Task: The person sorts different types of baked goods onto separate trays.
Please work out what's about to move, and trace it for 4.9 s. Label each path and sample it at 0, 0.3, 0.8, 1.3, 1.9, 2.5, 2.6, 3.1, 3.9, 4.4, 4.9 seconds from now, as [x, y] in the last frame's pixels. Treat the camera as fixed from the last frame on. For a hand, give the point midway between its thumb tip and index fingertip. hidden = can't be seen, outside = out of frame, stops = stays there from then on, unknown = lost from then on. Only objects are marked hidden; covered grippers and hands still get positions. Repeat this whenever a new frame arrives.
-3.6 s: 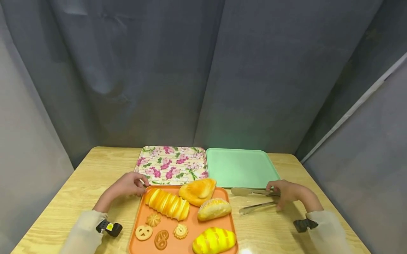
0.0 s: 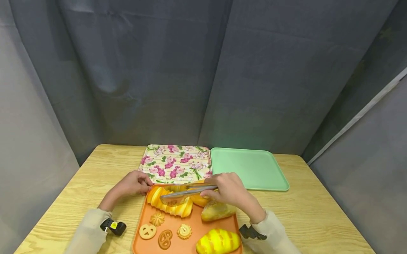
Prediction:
metal tongs: [192, 190] [193, 187] [212, 168] [254, 150] [278, 153] [280, 159] [281, 159] [281, 160] [282, 160] [264, 150] [240, 152]
long orange striped bread: [170, 201] [171, 198] [188, 176] [231, 151] [260, 153] [265, 161] stops
right hand: [210, 190] [210, 186] [230, 171] [271, 156] [292, 158] [293, 163] [293, 164] [293, 166] [294, 169] [279, 156] [259, 156]

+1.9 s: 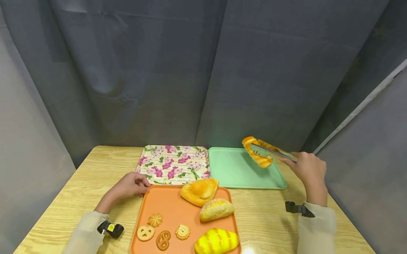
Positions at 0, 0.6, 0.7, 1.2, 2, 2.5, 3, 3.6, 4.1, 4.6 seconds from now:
metal tongs: [275, 152] [278, 157] [278, 158] [278, 159] [279, 158] [262, 149] [237, 151] [228, 170] [225, 176] [222, 177]
long orange striped bread: [257, 152] [261, 160] stops
right hand: [289, 156] [290, 162] [290, 162] [290, 164] [292, 167] [276, 154] [256, 155] [244, 167] [240, 172] [238, 172]

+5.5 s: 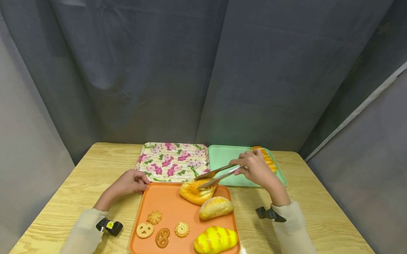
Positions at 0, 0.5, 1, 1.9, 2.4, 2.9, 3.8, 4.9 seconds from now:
metal tongs: [221, 175] [226, 175] [227, 177] [226, 161] [233, 147] [255, 143] [257, 152] [260, 156]
triangular golden pastry: [198, 190] [200, 190] [201, 189] [196, 169] [205, 147] [229, 138] [235, 151] [240, 154]
right hand: [237, 169] [240, 170] [241, 171] [243, 158] [254, 148] [276, 144] [274, 153] [276, 156]

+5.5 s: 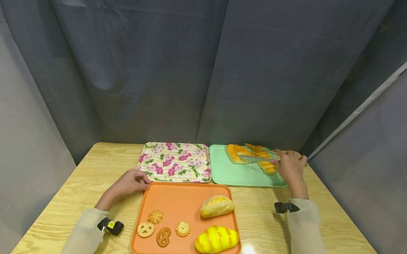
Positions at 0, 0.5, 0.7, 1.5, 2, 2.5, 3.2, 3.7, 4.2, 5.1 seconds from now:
metal tongs: [261, 155] [256, 151] [250, 150] [236, 171] [236, 184] [234, 186] [227, 182] [229, 163] [234, 150] [237, 149]
oval crumb-topped bun: [217, 207] [217, 207] [217, 207] [217, 207] [217, 207] [217, 207] [210, 198] [208, 173] [215, 152] [223, 150]
right hand: [277, 155] [272, 152] [267, 152] [253, 167] [252, 177] [249, 180] [244, 174] [247, 160] [254, 149] [250, 152]

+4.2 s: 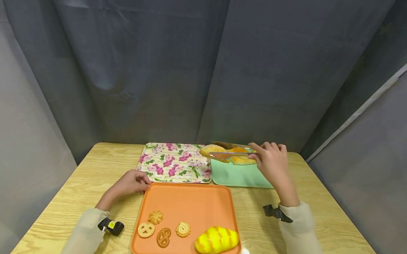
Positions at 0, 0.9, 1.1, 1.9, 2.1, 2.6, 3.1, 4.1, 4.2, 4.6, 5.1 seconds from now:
metal tongs: [234, 150] [237, 150] [237, 152] [235, 153] [236, 154] [237, 151] [244, 147] [233, 179] [233, 184] [230, 199] [232, 212]
oval crumb-topped bun: [215, 152] [223, 151] [223, 152] stops
right hand: [254, 150] [251, 153] [249, 155] [248, 158] [248, 158] [253, 152] [257, 152] [249, 176] [248, 178] [246, 190] [249, 201]

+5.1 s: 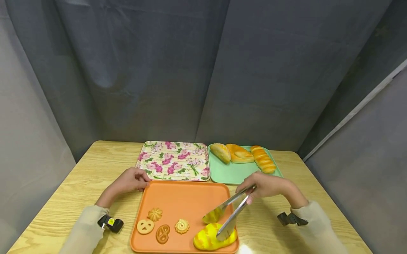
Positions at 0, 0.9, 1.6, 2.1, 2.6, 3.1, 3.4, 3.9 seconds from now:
metal tongs: [230, 209] [229, 198] [247, 163] [253, 154] [247, 160] [251, 159] stops
bright yellow ridged bread: [215, 236] [212, 221] [222, 173] [228, 158] [225, 168] [230, 169] stops
right hand: [247, 198] [246, 189] [263, 161] [267, 153] [261, 158] [263, 158] stops

